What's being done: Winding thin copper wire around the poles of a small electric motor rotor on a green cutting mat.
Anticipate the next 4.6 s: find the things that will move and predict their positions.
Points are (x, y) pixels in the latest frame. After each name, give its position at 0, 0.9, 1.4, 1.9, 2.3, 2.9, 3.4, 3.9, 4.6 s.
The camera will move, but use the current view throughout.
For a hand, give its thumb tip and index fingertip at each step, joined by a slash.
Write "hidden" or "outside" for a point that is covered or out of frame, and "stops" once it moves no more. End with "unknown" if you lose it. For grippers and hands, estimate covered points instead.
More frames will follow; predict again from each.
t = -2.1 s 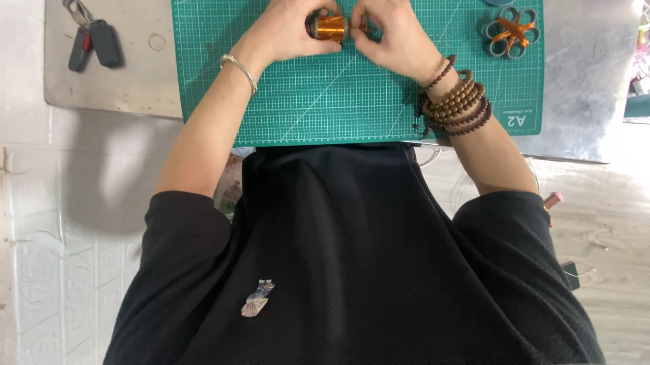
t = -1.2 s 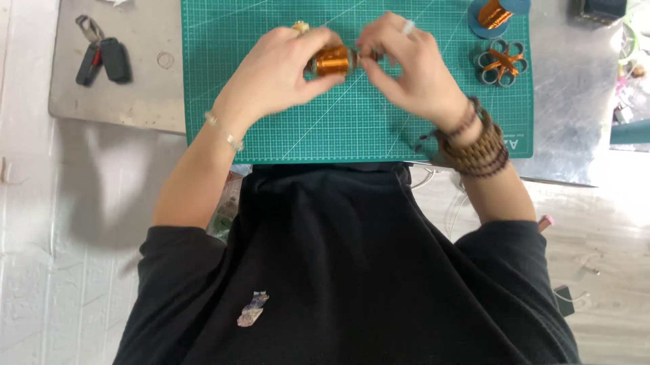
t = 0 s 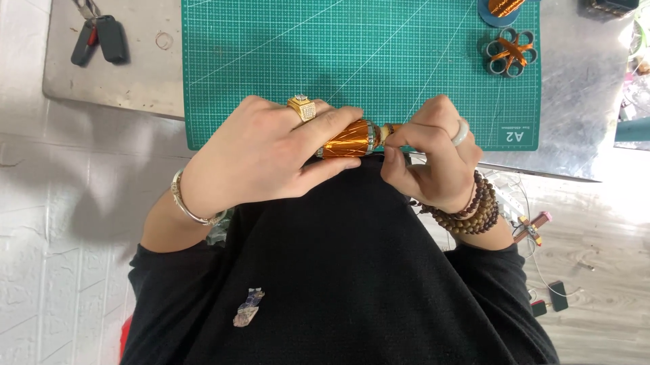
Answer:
copper-wound motor rotor: (347, 139) (351, 142) (334, 117) (327, 61) (371, 41) (370, 49) (366, 40) (369, 41) (371, 46)
left hand: (356, 163)/(353, 112) (357, 169)/(352, 118) (340, 139)/(339, 97) (334, 79)/(333, 56) (374, 64)/(372, 44) (368, 69)/(366, 40) (362, 57)/(360, 38) (364, 56)/(363, 36) (362, 59)/(367, 22)
right hand: (388, 141)/(392, 138) (389, 139)/(390, 140) (441, 133)/(465, 79) (381, 148)/(370, 124) (386, 145)/(375, 126) (403, 61)/(400, 48) (387, 49)/(386, 46) (391, 50)/(392, 50) (416, 32)/(420, 37)

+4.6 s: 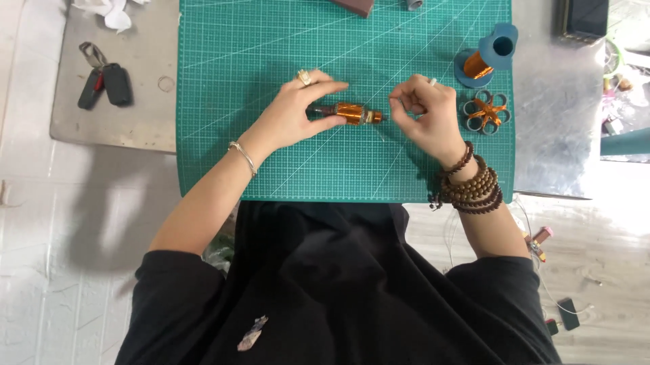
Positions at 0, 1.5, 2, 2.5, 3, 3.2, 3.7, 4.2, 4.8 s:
thin copper wire strand: hidden (385, 93) (381, 88) (362, 100) (364, 107) (362, 102) (360, 104) (360, 106) (376, 111)
left hand: (343, 121)/(348, 88) (296, 62)/(295, 68) (364, 97)/(357, 89) (355, 98)/(355, 102) (351, 102)/(354, 106) (349, 100)/(348, 98) (350, 103)/(350, 104) (334, 98)/(332, 102) (336, 102)/(339, 99)
right hand: (393, 98)/(397, 103) (391, 94)/(390, 99) (395, 91)/(391, 92) (370, 105)/(370, 93) (370, 110)/(372, 111) (373, 103)/(377, 107) (369, 106)/(371, 107) (375, 107)/(378, 111) (382, 108)/(387, 112)

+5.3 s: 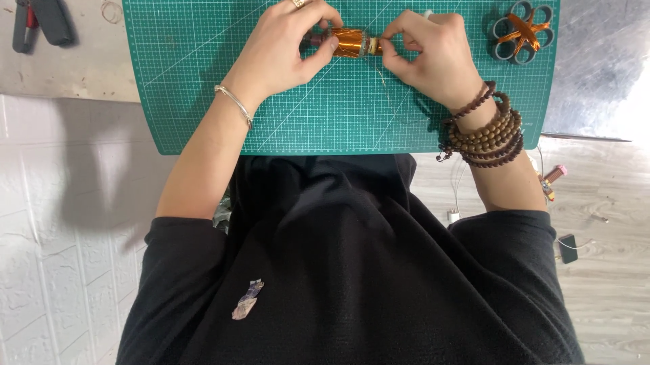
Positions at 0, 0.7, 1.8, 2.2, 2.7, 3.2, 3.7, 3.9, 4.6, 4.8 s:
left hand: (336, 40)/(337, 31) (338, 45)/(336, 32) (336, 49)/(335, 36) stops
right hand: (382, 38)/(390, 40) (375, 43)/(382, 46) (375, 45)/(375, 46) stops

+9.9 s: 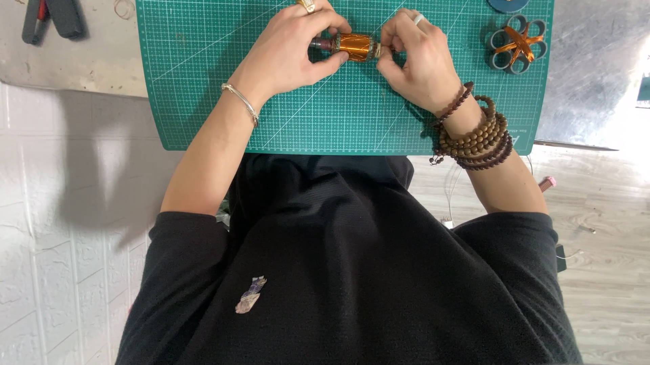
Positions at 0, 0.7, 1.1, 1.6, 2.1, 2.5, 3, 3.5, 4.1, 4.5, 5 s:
thin copper wire strand: hidden hidden (397, 54) (402, 20) (374, 34) (366, 31) (359, 8) (345, 94) (391, 74) (378, 73) (359, 86)
left hand: (346, 55)/(346, 37) (346, 57)/(345, 37) (346, 58)/(343, 41) (352, 51)/(347, 24) (358, 43)/(352, 38) (335, 17)/(340, 25) outside (336, 90)/(340, 81) (195, 44)/(200, 49) (330, 92)/(328, 62) (344, 89)/(356, 77)
right hand: (389, 48)/(387, 47) (390, 50)/(388, 49) (413, 35)/(413, 37) (412, 18)/(418, 24) (392, 27)/(397, 32) (391, 35)/(393, 39) (415, 18)/(420, 27) (350, 87)/(347, 86) (405, 81)/(403, 79) (400, 73)/(394, 72) (355, 129)/(365, 94)

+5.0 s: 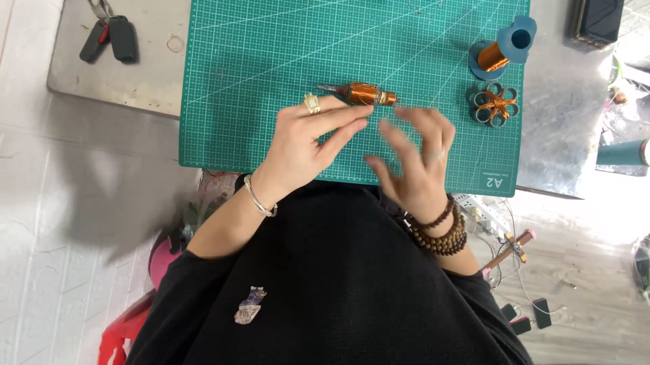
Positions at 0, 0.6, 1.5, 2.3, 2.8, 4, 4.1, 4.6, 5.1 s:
thin copper wire strand: (374, 117) (384, 150) (403, 217) (405, 205) hidden hidden hidden (403, 91) (398, 94)
left hand: (362, 118)/(372, 110) (371, 136)/(379, 132) (346, 160)/(340, 165) (334, 156)/(334, 162) (315, 303)/(330, 323) outside outside (338, 68)/(341, 53) (354, 108)/(365, 80)
right hand: (365, 152)/(376, 125) (342, 164)/(339, 168) (473, 346)/(484, 340) (464, 325)/(483, 311) (479, 168)/(462, 167) (455, 123)/(444, 123) (479, 109)/(465, 115) (413, 83)/(415, 83) (402, 96)/(406, 97)

